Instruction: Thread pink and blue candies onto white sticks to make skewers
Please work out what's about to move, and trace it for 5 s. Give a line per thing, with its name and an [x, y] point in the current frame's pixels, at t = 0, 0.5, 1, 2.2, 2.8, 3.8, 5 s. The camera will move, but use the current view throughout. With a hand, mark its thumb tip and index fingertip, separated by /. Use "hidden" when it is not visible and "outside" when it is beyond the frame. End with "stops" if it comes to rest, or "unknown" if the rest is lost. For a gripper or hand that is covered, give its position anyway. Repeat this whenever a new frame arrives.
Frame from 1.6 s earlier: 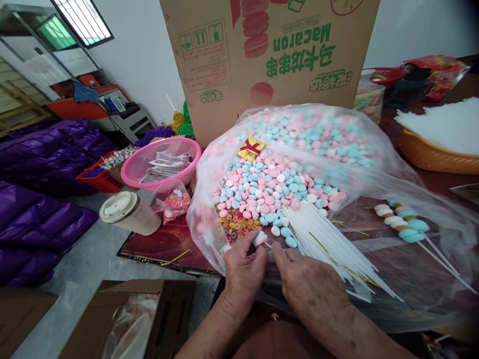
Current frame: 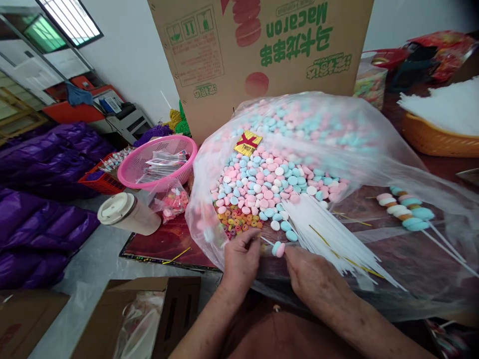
white skewer stick: [277, 248] [298, 242] [283, 250] [300, 250] [301, 250] [296, 249] [297, 251]
pink candy: [281, 250] [297, 240] [283, 250] [287, 226] [290, 231] [286, 230] [301, 253]
blue candy: [276, 248] [292, 236] [278, 247] [284, 222] [288, 226] [281, 225] [294, 249]
red ring candy: hidden hidden hidden [280, 215] [283, 219] [280, 218] [289, 246]
blue candy: hidden hidden hidden [273, 232] [277, 244] [276, 235] [263, 230]
left hand: [263, 241]/[264, 233] [256, 233]/[258, 233] [269, 239]/[269, 237] [285, 242]/[282, 231] [284, 246]/[280, 240] [279, 247]/[273, 223] [263, 241]/[261, 226]
right hand: [293, 257]/[285, 262] [299, 246]/[302, 261] [289, 254]/[284, 264] [281, 231]/[279, 234] [280, 237]/[279, 244] [284, 242]/[275, 233] [314, 262]/[309, 268]

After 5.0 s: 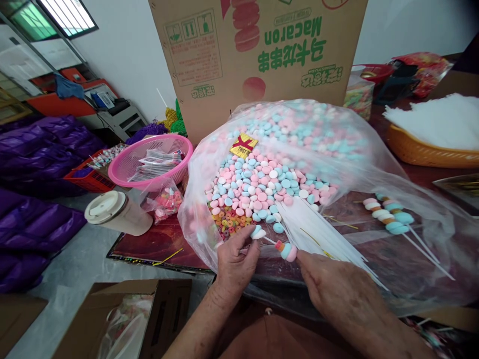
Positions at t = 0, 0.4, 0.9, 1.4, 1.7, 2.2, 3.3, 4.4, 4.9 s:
white skewer stick: [288, 252] [274, 254] [268, 254] [276, 250] [286, 246] [290, 249] [283, 255] [272, 263] [295, 247]
pink candy: [292, 254] [273, 254] [268, 253] [279, 251] [287, 247] [293, 251] [286, 258] [272, 263] [296, 248]
blue candy: [286, 250] [269, 250] [263, 250] [274, 249] [282, 244] [288, 248] [281, 255] [269, 260] [291, 244]
red ring candy: [281, 247] [266, 245] [259, 246] [271, 243] [279, 240] [285, 244] [277, 251] hidden [288, 239]
white candy: [260, 234] [258, 233] [253, 239] [267, 237] [276, 236] [280, 240] [272, 247] [264, 252] [284, 235]
blue candy: [256, 231] [255, 229] [250, 236] [264, 233] [273, 231] [277, 236] [268, 243] [261, 248] [281, 231]
left hand: [256, 242]/[255, 227] [256, 240]/[256, 227] [249, 221]/[256, 229] [269, 226]/[271, 226] [251, 228]/[255, 228] [251, 225]/[254, 226] [255, 236]/[257, 229] [254, 251]/[262, 248] [258, 225]/[255, 225]
right hand: [304, 263]/[299, 268] [289, 261]/[282, 268] [275, 259]/[270, 270] [283, 253]/[284, 268] [289, 250]/[296, 270] [295, 254]/[295, 268] [296, 265]/[297, 279] [282, 273]/[276, 278] [296, 251]/[299, 270]

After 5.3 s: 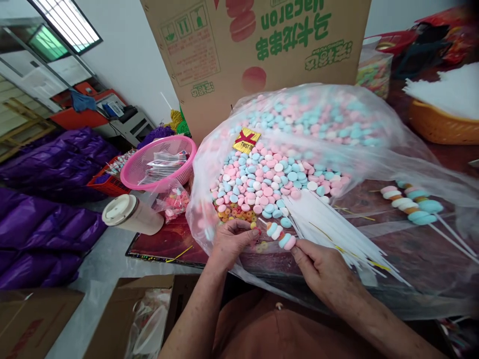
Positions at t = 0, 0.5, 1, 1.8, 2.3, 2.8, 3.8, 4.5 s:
white skewer stick: [288, 242] [282, 225] [286, 249] [286, 253] [282, 253] [282, 254] [279, 242] [280, 205]
pink candy: [290, 243] [280, 217] [288, 251] [288, 254] [283, 254] [284, 255] [281, 243] [275, 197]
blue candy: [285, 240] [278, 213] [284, 247] [283, 252] [279, 251] [279, 252] [276, 240] [270, 194]
red ring candy: [281, 236] [281, 240] [280, 243] [279, 248] [274, 246] [276, 248] [273, 237] hidden
white candy: [277, 233] [274, 206] [275, 240] [274, 244] [270, 242] [273, 244] [270, 234] [265, 187]
blue candy: [272, 229] [272, 202] [271, 236] [270, 239] [265, 238] [270, 241] [267, 231] [262, 183]
yellow ring candy: [254, 225] [271, 230] [255, 225] [261, 233] [258, 234] hidden hidden [259, 179]
left hand: [260, 231]/[255, 230] [272, 235]/[273, 230] [258, 227]/[253, 221] [257, 236]/[261, 228] [255, 238]/[259, 231] [261, 244]/[269, 239] [264, 222]/[263, 226] [255, 204]/[252, 203]
right hand: [290, 244]/[293, 261] [272, 224]/[277, 235] [297, 260]/[292, 271] [299, 267]/[292, 274] [294, 266]/[285, 271] [292, 266]/[283, 272] [283, 249]/[281, 262] [269, 205]/[275, 210]

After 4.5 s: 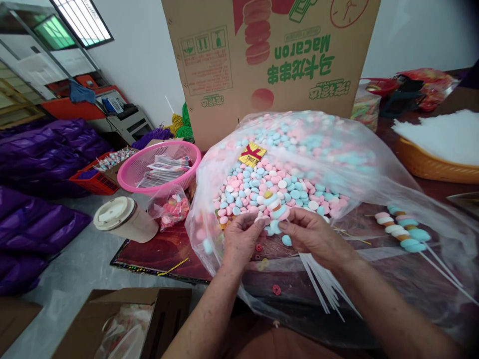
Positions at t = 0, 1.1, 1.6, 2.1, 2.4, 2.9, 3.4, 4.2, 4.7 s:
white skewer stick: [288, 223] [295, 257] [286, 259] [278, 258] [274, 254] [404, 236] hidden hidden hidden
pink candy: [283, 214] [296, 258] [285, 259] [279, 258] [274, 254] [400, 235] hidden hidden hidden
blue candy: [278, 210] [291, 253] [281, 255] [274, 254] [270, 251] [393, 230] hidden hidden hidden
red ring candy: hidden [286, 250] [278, 251] [270, 250] [267, 247] hidden hidden hidden hidden
white candy: [273, 203] [281, 247] [275, 247] [267, 246] [262, 243] [383, 223] hidden hidden hidden
blue candy: [271, 199] [276, 243] [271, 243] [263, 243] [259, 239] [377, 221] hidden hidden hidden
yellow ring candy: [268, 194] [271, 240] [264, 239] [258, 238] hidden hidden hidden hidden hidden
blue candy: hidden [260, 232] [262, 234] [255, 235] [258, 233] [370, 215] hidden hidden hidden
pink candy: [260, 217] [256, 230] [258, 232] [251, 231] [299, 223] [365, 212] hidden hidden hidden
pink candy: hidden hidden hidden hidden hidden hidden hidden [248, 234] [257, 227]
left hand: [263, 219]/[258, 218] [264, 240]/[260, 227] [262, 243]/[262, 228] [252, 216]/[261, 224] [255, 220]/[261, 228] [254, 224]/[247, 217] [269, 246]/[270, 246] [253, 232]/[251, 231] [262, 235]/[259, 222]
right hand: [278, 222]/[282, 228] [306, 268]/[299, 273] [299, 273]/[288, 274] [291, 272]/[283, 277] [287, 270]/[277, 269] [408, 247]/[399, 249] [302, 241]/[304, 247] [267, 234]/[264, 233] [265, 230]/[271, 229]

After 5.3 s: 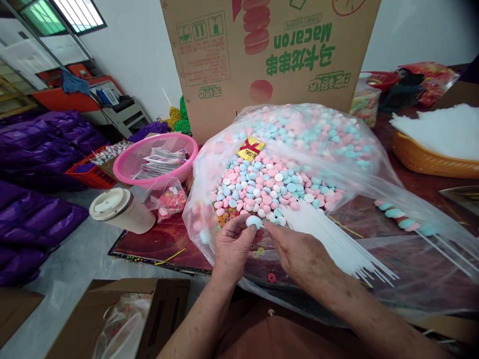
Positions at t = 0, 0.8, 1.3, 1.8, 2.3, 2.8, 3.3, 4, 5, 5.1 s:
white skewer stick: [272, 223] [266, 234] [274, 241] [283, 239] [276, 241] [302, 257] [282, 242] [292, 210] [278, 218] [281, 218]
blue candy: [254, 222] [259, 228] [263, 233] [294, 245] [284, 247] [298, 240] [289, 246] [287, 202] [274, 210] [277, 209]
pink candy: [254, 221] [255, 226] [259, 231] [289, 242] [279, 243] [293, 236] [283, 243] [284, 199] [271, 206] [274, 204]
yellow ring candy: hidden hidden hidden hidden hidden hidden [259, 224] [279, 193] [266, 199] [271, 197]
left hand: [257, 224]/[250, 216] [256, 235]/[254, 223] [265, 243]/[265, 231] [250, 220]/[251, 221] [267, 235]/[266, 233] [266, 227]/[267, 228] [263, 229]/[261, 225] [262, 208]/[261, 201] [265, 218]/[264, 212] [268, 220]/[266, 211]
right hand: [278, 237]/[266, 235] [282, 249]/[273, 246] [292, 256]/[284, 257] [303, 251]/[302, 263] [295, 259]/[288, 263] [305, 247]/[302, 257] [301, 257]/[295, 263] [280, 212]/[284, 223] [269, 218]/[272, 223] [272, 217]/[275, 220]

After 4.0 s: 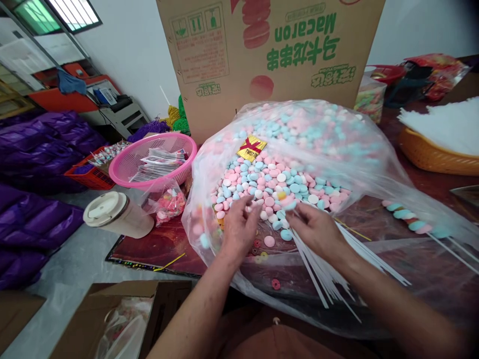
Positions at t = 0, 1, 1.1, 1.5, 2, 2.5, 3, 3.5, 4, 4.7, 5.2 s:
white skewer stick: [296, 213] [282, 223] [285, 223] [288, 226] [283, 228] [295, 249] [294, 250] [286, 253] [278, 250] [277, 255] [308, 228]
blue candy: [290, 205] [277, 215] [280, 214] [282, 215] [271, 214] [294, 247] [297, 252] [287, 254] [278, 250] [280, 257] [307, 226]
pink candy: [287, 201] [273, 211] [277, 209] [278, 209] [268, 209] [287, 241] [290, 248] [282, 249] [272, 245] [275, 254] [302, 222]
yellow ring candy: [281, 195] [269, 203] [274, 201] [273, 204] [264, 201] [277, 236] [282, 243] [274, 244] [265, 240] [284, 226] [297, 217]
pink candy: hidden [270, 223] [271, 221] [271, 227] [271, 229] [258, 226] [261, 229] [261, 231] [257, 231] [280, 219] [293, 212]
pink candy: hidden hidden hidden hidden hidden hidden [256, 225] [256, 229] [251, 229] [275, 216] [289, 209]
left hand: [264, 211]/[262, 203] [267, 223]/[266, 216] [271, 226]/[269, 215] [281, 232]/[273, 219] [270, 226]/[268, 221] [262, 227]/[255, 222] [265, 231]/[258, 222] [261, 238]/[258, 225] [244, 219]/[247, 214] [274, 233]/[278, 238] [271, 239]/[272, 240]
right hand: [283, 215]/[287, 227] [272, 224]/[275, 228] [275, 223]/[278, 225] [277, 224]/[279, 225] [270, 229]/[270, 228] [297, 251]/[296, 262] [312, 264]/[310, 274] [305, 270]/[297, 275] [287, 259]/[283, 270] [282, 262]/[277, 273] [299, 234]/[298, 240]

